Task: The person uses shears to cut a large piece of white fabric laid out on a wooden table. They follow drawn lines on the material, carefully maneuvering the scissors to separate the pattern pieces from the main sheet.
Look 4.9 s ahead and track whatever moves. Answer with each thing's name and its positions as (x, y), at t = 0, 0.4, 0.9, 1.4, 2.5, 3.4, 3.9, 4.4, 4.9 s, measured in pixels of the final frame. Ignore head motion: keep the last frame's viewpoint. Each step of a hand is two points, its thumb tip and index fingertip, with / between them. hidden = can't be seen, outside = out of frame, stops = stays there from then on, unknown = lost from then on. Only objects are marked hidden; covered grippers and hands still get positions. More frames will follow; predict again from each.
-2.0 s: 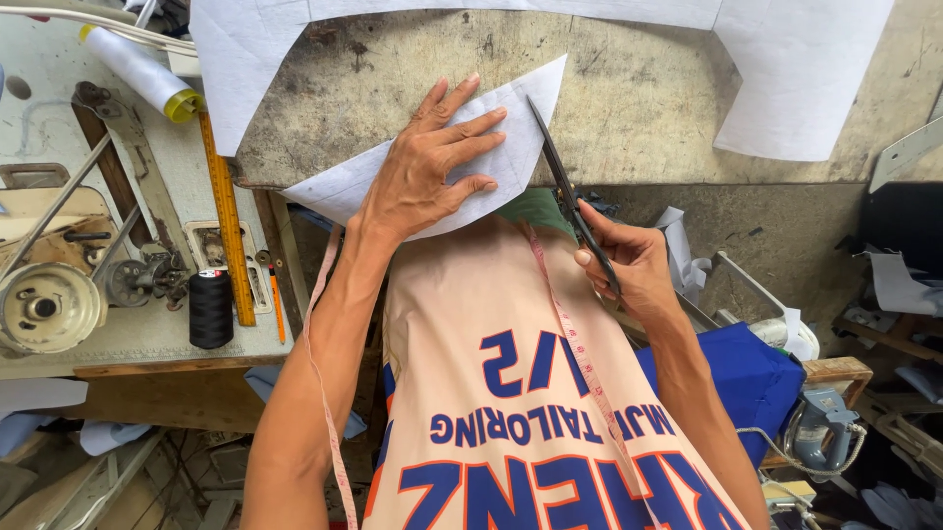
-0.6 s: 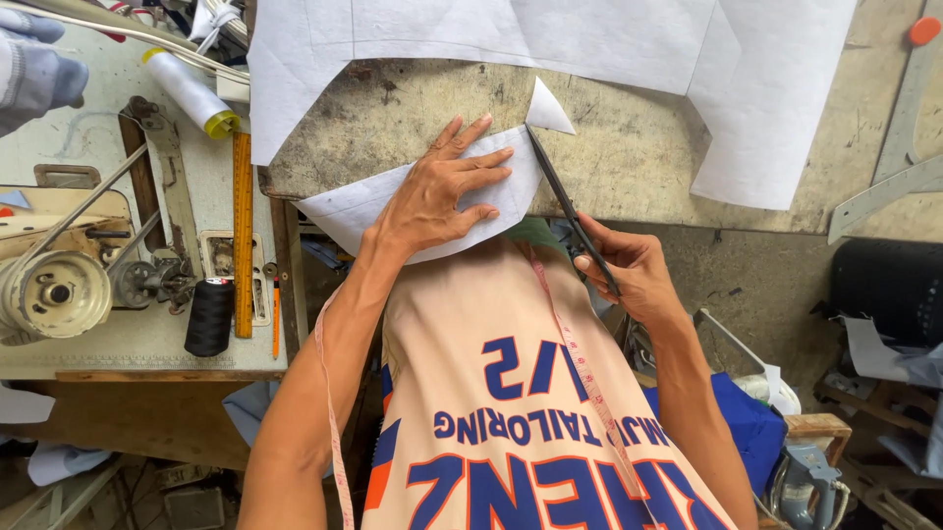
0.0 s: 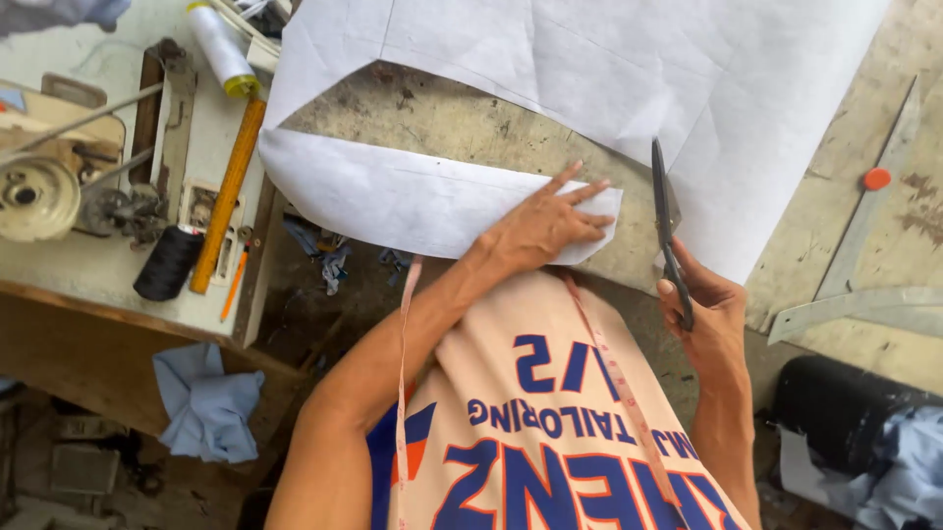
black tailor's shears: (666, 236) (676, 247) (705, 252) (716, 275) (695, 253) (696, 252) (691, 251) (683, 250) (674, 248)
long curved white fabric pattern piece: (439, 202) (466, 221) (486, 193) (489, 199) (513, 211) stops
left hand: (581, 236)/(603, 242) (548, 233)/(450, 191) (603, 241)/(542, 172) (587, 235)/(489, 190) (589, 232)/(491, 190) (592, 235)/(494, 189) stops
right hand: (657, 291)/(673, 249) (691, 303)/(692, 251) (737, 298)/(713, 261) (765, 310)/(733, 277) (743, 290)/(712, 255) (747, 290)/(716, 254) (741, 290)/(710, 252) (733, 289)/(704, 251) (723, 287)/(694, 249)

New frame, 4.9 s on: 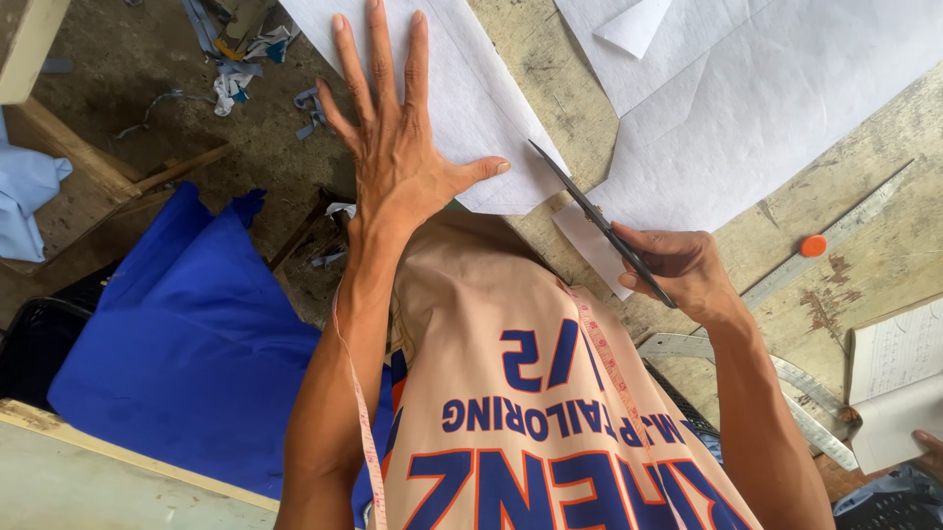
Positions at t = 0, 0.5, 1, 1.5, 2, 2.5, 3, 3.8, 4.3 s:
black tailor's shears: (597, 218) (592, 212) (580, 202) (570, 192) (561, 186) (551, 177) (541, 167) (524, 152) (518, 142)
long curved white fabric pattern piece: (438, 79) (438, 77) (439, 75) (438, 74) (433, 71) (432, 68) (430, 68) (417, 62) (410, 53)
left hand: (512, 164)/(417, 19) (515, 158)/(418, 18) (511, 159)/(419, 15) (511, 164)/(416, 14) (510, 168)/(414, 15) (508, 169)/(413, 15) (506, 170)/(410, 14) (505, 168)/(393, 14) (506, 167)/(394, 15)
right hand: (620, 282)/(615, 229) (617, 280)/(612, 227) (606, 272)/(603, 219) (596, 268)/(594, 216) (583, 262)/(583, 212) (574, 257)/(573, 203) (562, 246)/(566, 195) (542, 228)/(547, 177) (537, 217)/(541, 165)

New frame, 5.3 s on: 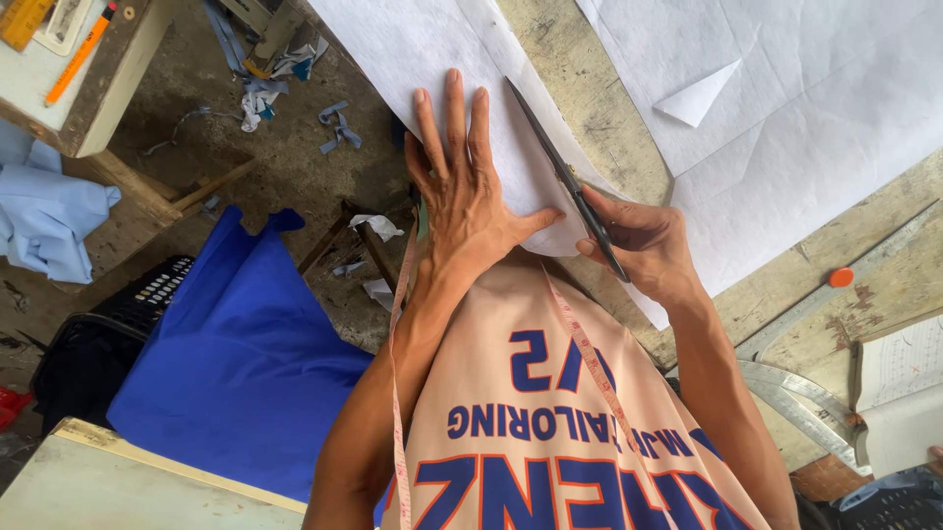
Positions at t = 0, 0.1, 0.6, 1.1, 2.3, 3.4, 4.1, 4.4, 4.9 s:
black tailor's shears: (564, 174) (564, 172) (557, 160) (550, 145) (622, 214) (620, 215) (614, 212) (610, 208) (605, 204)
long curved white fabric pattern piece: (466, 107) (466, 104) (463, 103) (459, 101) (506, 163) (510, 166) (507, 162) stops
left hand: (563, 214)/(478, 95) (563, 214)/(478, 93) (561, 213)/(477, 92) (568, 213)/(476, 93) (587, 228)/(564, 188) (550, 191)/(457, 86) stops
right hand: (580, 245)/(581, 193) (579, 243)/(582, 190) (574, 233)/(577, 181) (567, 220)/(569, 169) (645, 282)/(642, 229) (643, 281)/(640, 230) (638, 277)/(635, 226) (633, 274)/(629, 224) (630, 272)/(626, 221)

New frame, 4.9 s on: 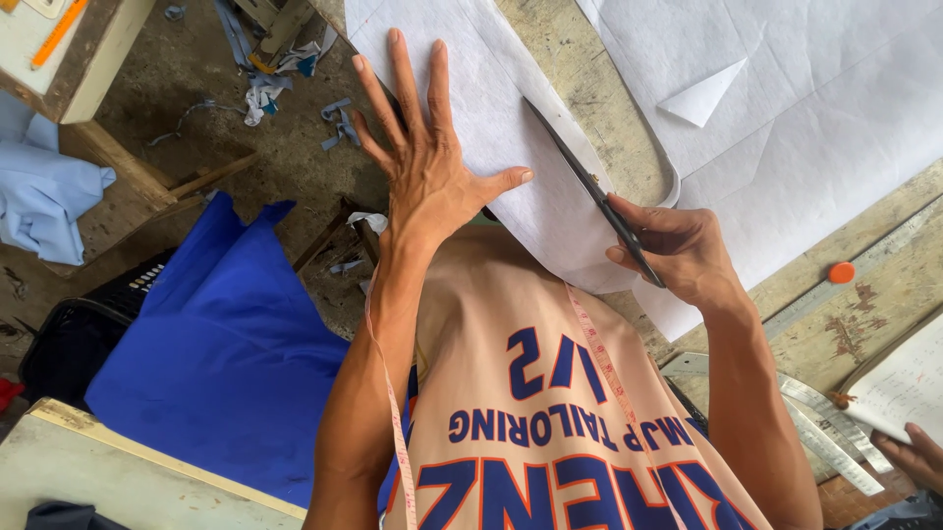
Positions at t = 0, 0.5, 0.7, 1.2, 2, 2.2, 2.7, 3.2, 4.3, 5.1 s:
black tailor's shears: (589, 184) (586, 178) (580, 173) (574, 165) (561, 146) (556, 141) (546, 128) (534, 115) (515, 92) (504, 75)
long curved white fabric pattern piece: (486, 132) (484, 127) (481, 126) (475, 119) (469, 108) (467, 106) (464, 98) (457, 90) (438, 44) (423, 18)
thin white fabric strip: (670, 199) (670, 199) (670, 199) (593, 147) (598, 118) (598, 111) (598, 93) (590, 62) outside outside
right hand: (613, 255)/(611, 202) (606, 249)/(605, 197) (602, 245)/(602, 194) (593, 239)/(595, 186) (581, 220)/(583, 165) (576, 213)/(576, 159) (564, 202)/(565, 148) (551, 189)/(553, 135) (531, 170)/(535, 117) (514, 151)/(522, 99)

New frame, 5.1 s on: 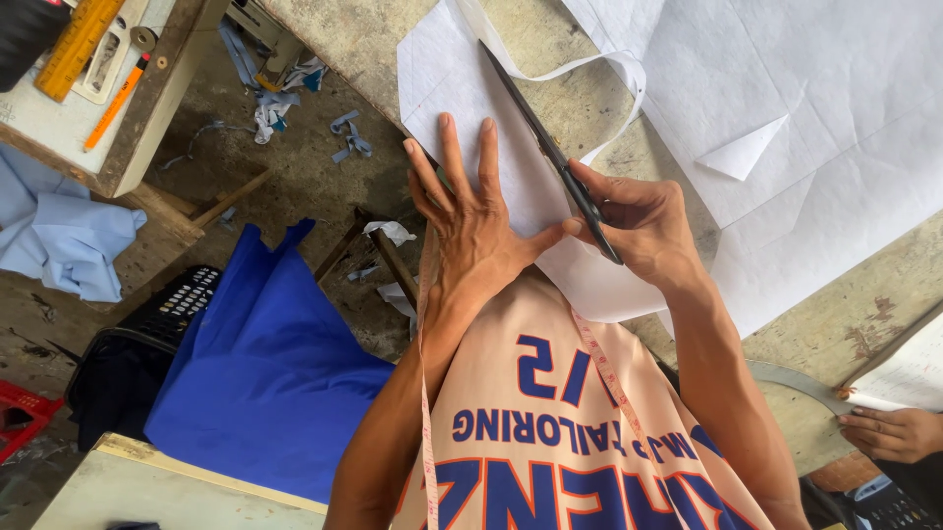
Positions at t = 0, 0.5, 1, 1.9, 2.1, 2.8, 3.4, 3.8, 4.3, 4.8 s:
black tailor's shears: (553, 150) (546, 143) (531, 123) (532, 104) (544, 118) (518, 205) (330, 276) (322, 289) (478, 371) (648, 379)
long curved white fabric pattern piece: (513, 168) (506, 164) (494, 163) (494, 266) (475, 300) outside outside outside outside hidden
large white fabric sheet: (810, 125) (810, 125) (810, 125) (810, 125) (810, 125) (810, 125) (810, 125) (810, 125) (810, 125) (855, 2)
thin white fabric strip: (616, 56) (616, 49) (619, 29) outside outside (576, 51) (319, 102) (319, 102) (319, 102) hidden
left hand: (581, 224)/(484, 125) (575, 219)/(484, 126) (573, 225)/(484, 128) (545, 232)/(420, 181) (484, 231)/(387, 198) outside outside (55, 187)/(59, 188) (362, 128)/(373, 134) (704, 217)/(749, 180)
right hand: (567, 224)/(569, 168) (560, 218)/(562, 162) (547, 201)/(550, 145) (556, 168)/(550, 106) (576, 175)/(568, 122) (518, 222)/(496, 174) (324, 315)/(348, 269) (312, 307)/(328, 268) (449, 429)/(484, 375) (591, 423)/(637, 392)

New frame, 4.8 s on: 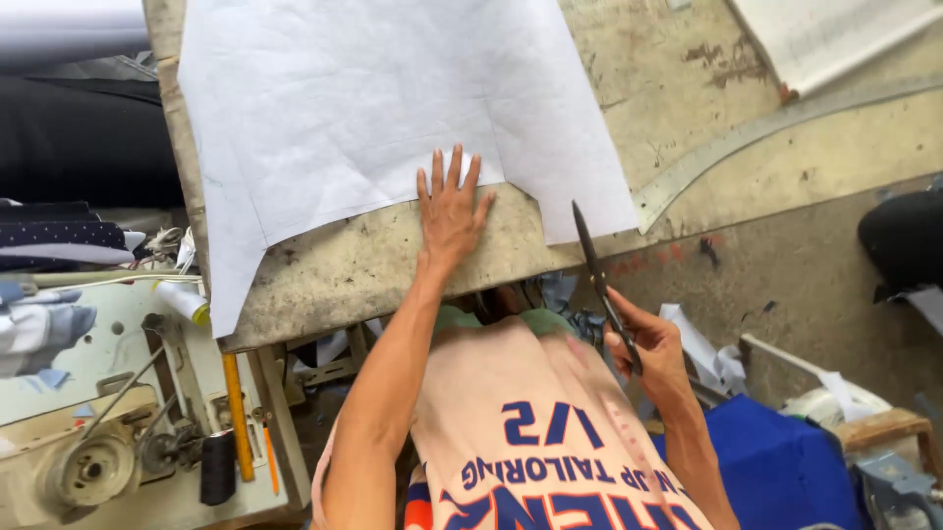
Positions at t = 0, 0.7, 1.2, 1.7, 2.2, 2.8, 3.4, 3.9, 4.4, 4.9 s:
black tailor's shears: (598, 277) (543, 307) (494, 356) (490, 329) (493, 327) (497, 319) (499, 321) (499, 318) (500, 313) (500, 308)
large white fabric sheet: (390, 103) (372, 95) (341, 155) (332, 165) (364, 165) stops
left hand: (490, 191)/(480, 158) (505, 168)/(516, 129) (468, 243)/(482, 207) (470, 240)/(480, 201) (474, 245)/(483, 202) (477, 245)/(486, 202) (477, 244)/(486, 202) (479, 249)/(486, 203) (480, 250)/(484, 201) (481, 250)/(475, 193)
right hand: (606, 341)/(612, 290) (531, 357)/(551, 322) (480, 410)/(501, 374) (477, 376)/(498, 346) (480, 377)/(500, 345) (488, 373)/(506, 339) (489, 372)/(507, 339) (491, 369)/(509, 336) (492, 366)/(510, 333) (493, 360)/(509, 327)

